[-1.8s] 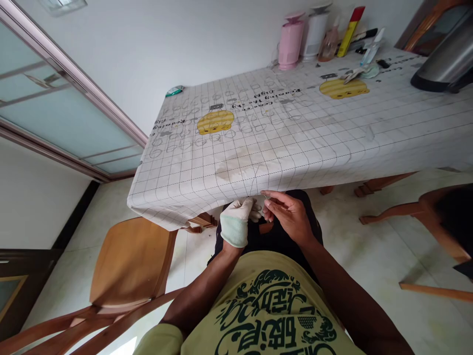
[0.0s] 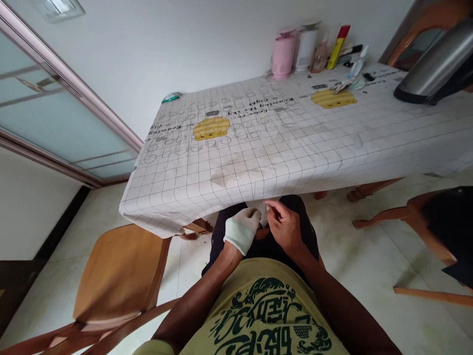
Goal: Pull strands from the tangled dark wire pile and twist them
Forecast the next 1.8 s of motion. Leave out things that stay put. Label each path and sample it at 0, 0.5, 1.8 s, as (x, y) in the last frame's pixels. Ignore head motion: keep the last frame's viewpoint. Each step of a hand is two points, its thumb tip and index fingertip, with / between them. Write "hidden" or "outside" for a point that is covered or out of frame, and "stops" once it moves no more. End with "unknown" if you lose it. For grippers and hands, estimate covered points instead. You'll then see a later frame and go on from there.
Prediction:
thin wire strand: (263, 203) (297, 169) (318, 113)
left hand: (260, 212)/(262, 217) (253, 215)/(255, 211) (271, 190)/(274, 186)
right hand: (269, 208)/(262, 204) (301, 172)/(296, 172) (319, 116)/(316, 117)

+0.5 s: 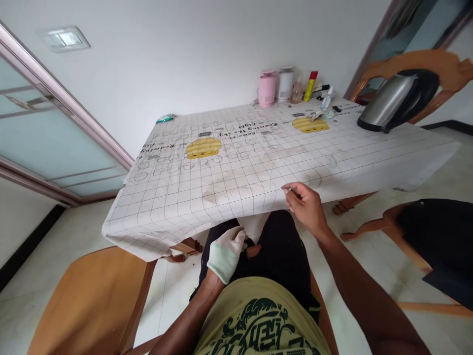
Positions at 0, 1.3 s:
thin wire strand: (282, 187) (298, 137)
left hand: (243, 232)/(246, 228) (260, 206)/(262, 203)
right hand: (285, 190)/(281, 189) (299, 140)/(296, 140)

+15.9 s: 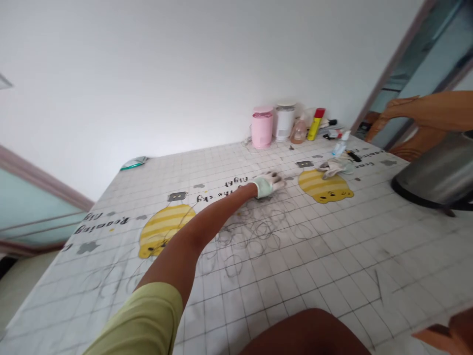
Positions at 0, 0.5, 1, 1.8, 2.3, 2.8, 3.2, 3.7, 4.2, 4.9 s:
tangled dark wire pile: hidden (235, 261) (237, 246) (270, 254) (241, 258) stops
thin wire strand: hidden hidden hidden hidden hidden hidden hidden (224, 188) (192, 214) (180, 227)

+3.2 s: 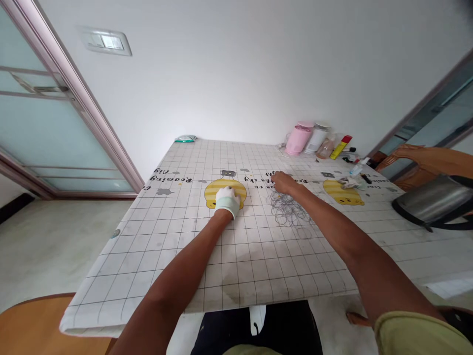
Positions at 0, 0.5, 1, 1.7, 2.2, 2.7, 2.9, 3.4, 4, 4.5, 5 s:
thin wire strand: hidden (271, 174) (257, 184) (253, 189) (248, 198) (248, 200) (248, 200) (249, 200) (250, 200) (249, 200) (256, 196)
left hand: (237, 195)/(235, 198) (237, 194)/(236, 197) (248, 187)/(251, 187) (247, 188)/(250, 192) (244, 196)/(245, 200) (243, 198)/(245, 202) (244, 197)/(245, 201) (244, 197)/(245, 202) (247, 196)/(245, 201) (247, 199)/(245, 202) (249, 195)/(253, 190)
right hand: (276, 185)/(273, 184) (274, 175)/(273, 177) (265, 183)/(263, 186) (264, 193)/(261, 183) (258, 202)/(248, 198) (253, 205)/(246, 203) (254, 204)/(247, 203) (255, 203)/(249, 203) (253, 202)/(250, 204) (256, 204)/(249, 204) (259, 198)/(258, 201)

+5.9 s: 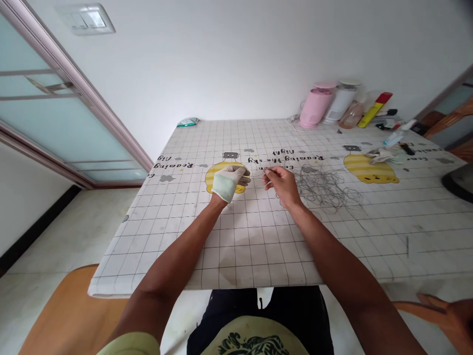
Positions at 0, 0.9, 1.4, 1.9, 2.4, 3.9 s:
left hand: (245, 169)/(248, 174) (249, 168)/(251, 169) (245, 168)/(248, 170) (249, 172)/(257, 173) (253, 170)/(255, 167) (256, 177)/(255, 182)
right hand: (265, 170)/(265, 173) (268, 169)/(267, 173) (253, 182)/(252, 185) (259, 177)/(257, 182) (268, 171)/(266, 175) (269, 171)/(267, 172)

